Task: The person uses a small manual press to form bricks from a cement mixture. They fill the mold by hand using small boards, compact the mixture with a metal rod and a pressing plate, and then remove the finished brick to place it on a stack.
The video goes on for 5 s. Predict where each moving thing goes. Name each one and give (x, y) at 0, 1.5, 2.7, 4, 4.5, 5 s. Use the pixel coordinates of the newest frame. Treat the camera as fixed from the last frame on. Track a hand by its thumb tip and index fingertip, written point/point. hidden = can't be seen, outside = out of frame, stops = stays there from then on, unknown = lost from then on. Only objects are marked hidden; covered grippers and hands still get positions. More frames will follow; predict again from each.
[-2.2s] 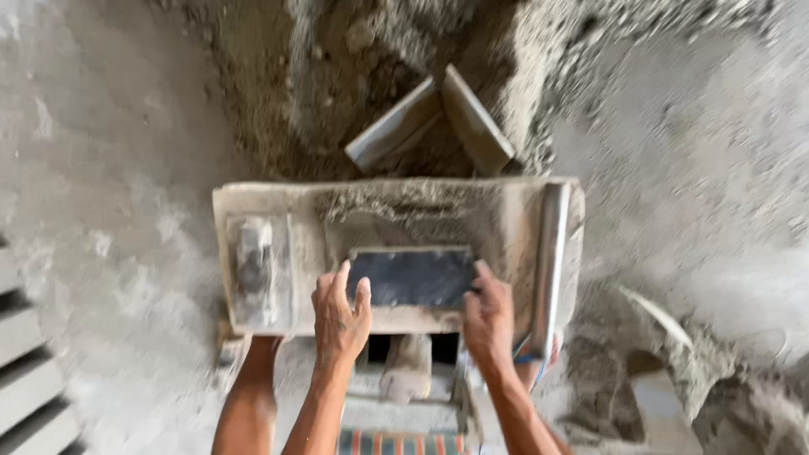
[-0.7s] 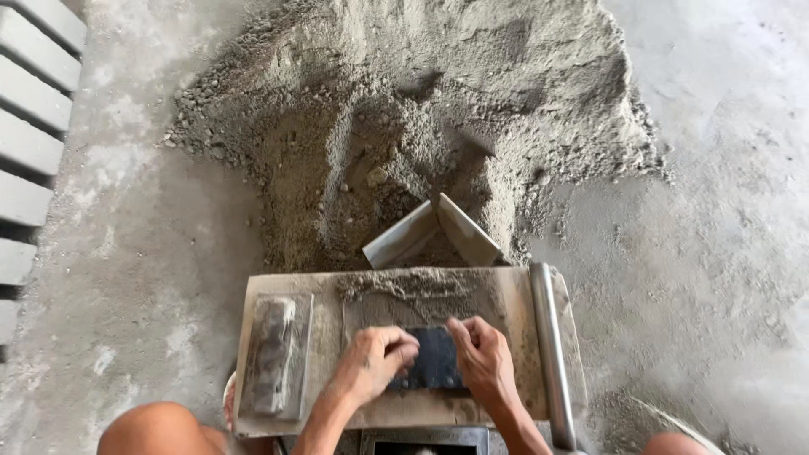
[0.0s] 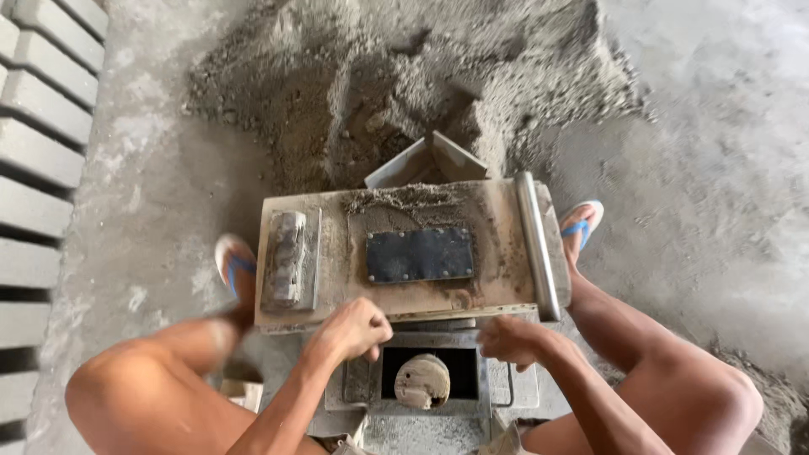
metal brick mold with handles: (427, 373) (422, 232) hidden (424, 229) stops
small scooping board: (397, 166) (397, 166) (306, 78) (373, 90) (390, 110) (388, 120)
small scooping board: (459, 158) (459, 158) (414, 40) (457, 101) (488, 109) (454, 139)
left hand: (382, 340)/(385, 346) (321, 217)/(329, 235) (306, 68)/(301, 77) (375, 109)/(372, 113) (376, 130)/(376, 124) (379, 141)/(376, 151)
right hand: (487, 357)/(480, 347) (521, 201)/(508, 215) (421, 39)/(422, 36) (458, 113)/(463, 110) (478, 136)/(473, 118) (484, 158)/(465, 156)

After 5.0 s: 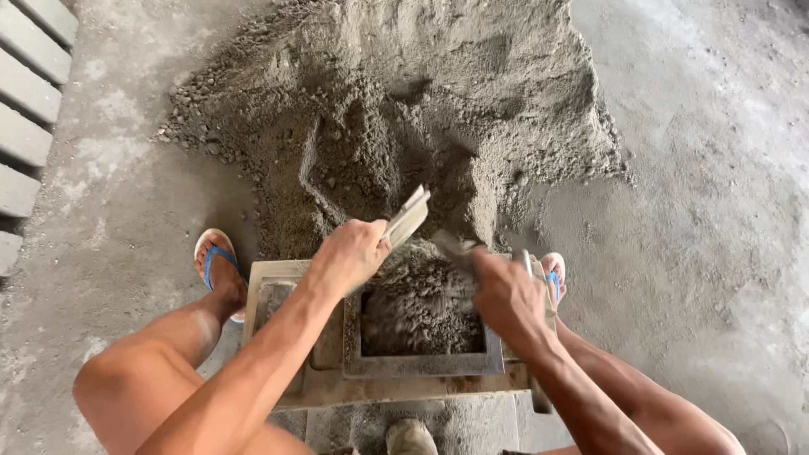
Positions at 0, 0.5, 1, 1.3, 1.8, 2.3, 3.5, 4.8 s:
small scooping board: (398, 227) (411, 260) (350, 217) (348, 212) (377, 259) (386, 274) (391, 295) (389, 206)
small scooping board: (465, 257) (449, 313) (427, 240) (422, 244) (423, 284) (449, 246) (458, 300) (447, 247)
left hand: (391, 257)/(384, 261) (379, 276)/(391, 279) (348, 231)/(344, 227) (343, 223)/(338, 220) (368, 301)/(362, 280) (365, 305)/(368, 290) (393, 344)/(383, 319) (376, 225)/(380, 231)
right hand: (497, 290)/(477, 282) (497, 312)/(482, 313) (432, 239)/(428, 233) (425, 240)/(416, 238) (456, 292)/(427, 286) (492, 260)/(467, 261) (495, 347)/(481, 307) (461, 248)/(457, 237)

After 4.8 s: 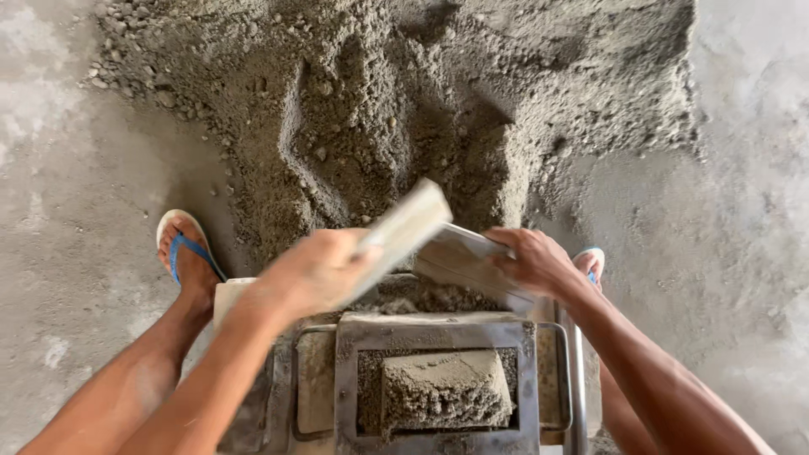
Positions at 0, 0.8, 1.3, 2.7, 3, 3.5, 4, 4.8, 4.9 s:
metal brick mold with handles: (436, 389) (436, 389) (436, 389) (436, 389) (436, 389) (436, 389) (436, 389) (441, 364) (435, 371)
small scooping board: (392, 240) (351, 288) (398, 346) (391, 355) (411, 340) (262, 384) (402, 164) (404, 202) (404, 202)
small scooping board: (470, 265) (440, 314) (498, 356) (493, 352) outside (616, 430) (494, 172) (474, 201) (474, 201)
left hand: (372, 271)/(378, 265) (354, 359)/(344, 348) (398, 439)/(389, 402) (396, 452)/(377, 396) (380, 414)/(413, 362) (255, 438)/(245, 406) (402, 179)/(388, 159) (304, 344)/(322, 349) (302, 343)/(316, 350)
right hand: (489, 266)/(482, 246) (475, 339)/(450, 324) (529, 443)/(532, 393) (531, 435)/(527, 401) outside outside (510, 199)/(516, 182) (568, 372)/(560, 356) (566, 377)/(559, 361)

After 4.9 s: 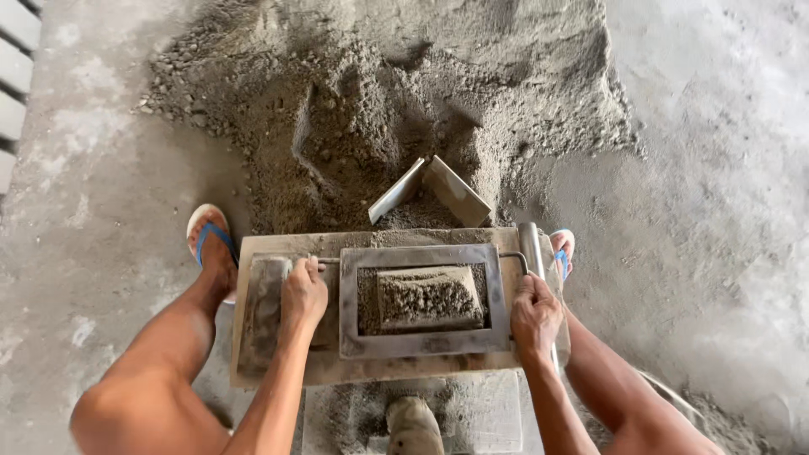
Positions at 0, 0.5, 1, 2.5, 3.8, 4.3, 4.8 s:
wooden pressing plate with handle: hidden hidden outside (443, 293) (408, 302) stops
metal rod: (537, 291) (537, 291) hidden (544, 307) (453, 387) (457, 379) (464, 377)
left hand: (313, 266)/(324, 280) (151, 294)/(166, 285) outside/(196, 448) (495, 324)/(467, 285) (382, 361)/(375, 277) (379, 363)/(375, 279) (387, 359)/(376, 278)
right hand: (528, 288)/(524, 281) (292, 232)/(295, 233) outside (527, 290)/(547, 288) (442, 342)/(437, 358) (449, 331)/(431, 377) (454, 334)/(435, 363)

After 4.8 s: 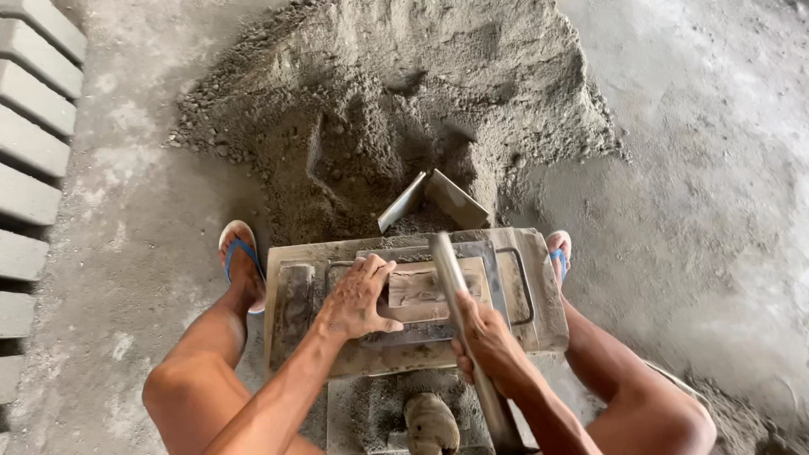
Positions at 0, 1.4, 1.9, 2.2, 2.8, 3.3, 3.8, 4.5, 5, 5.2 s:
wooden pressing plate with handle: (423, 292) (437, 288) (431, 290) (429, 281) (107, 402) outside hidden hidden hidden hidden
metal rod: (474, 339) (540, 332) (514, 313) (524, 310) stops
flat rectangular metal scraper: hidden hidden hidden hidden hidden hidden hidden hidden (723, 453) (706, 445)
left hand: (406, 337)/(391, 271) (465, 324)/(448, 268) (460, 318)/(448, 266) (463, 312)/(445, 272) (161, 404)/(131, 367) outside (408, 269)/(393, 236) (500, 300)/(466, 261) (772, 360)/(738, 338) outside/(779, 399)
right hand: (462, 303)/(449, 331) (534, 298)/(524, 326) (545, 320)/(541, 334) (515, 305)/(504, 275) (155, 387)/(123, 366) outside (478, 308)/(487, 283) (505, 228)/(517, 202) (725, 417)/(736, 417) outside

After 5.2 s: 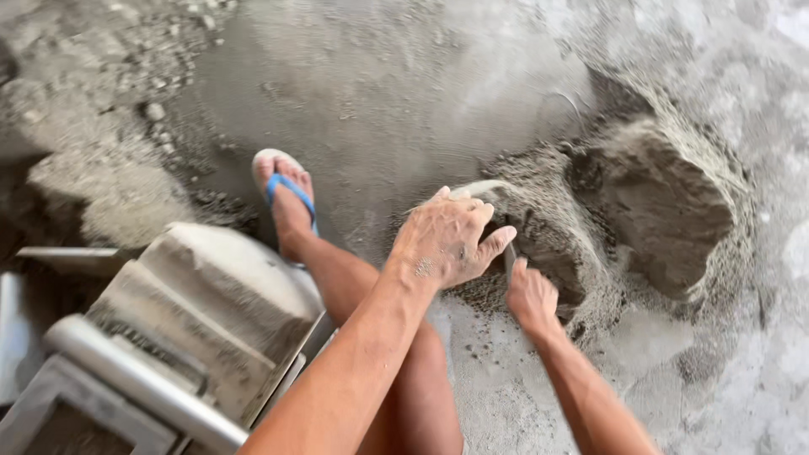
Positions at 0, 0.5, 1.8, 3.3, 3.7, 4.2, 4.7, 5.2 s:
flat rectangular metal scraper: (511, 263) (500, 298) outside outside outside outside outside outside
left hand: (512, 241)/(488, 222) (562, 232)/(535, 227) outside outside outside outside outside outside
right hand: (522, 287)/(527, 272) (484, 301)/(492, 311) outside outside outside outside outside outside/(36, 372)

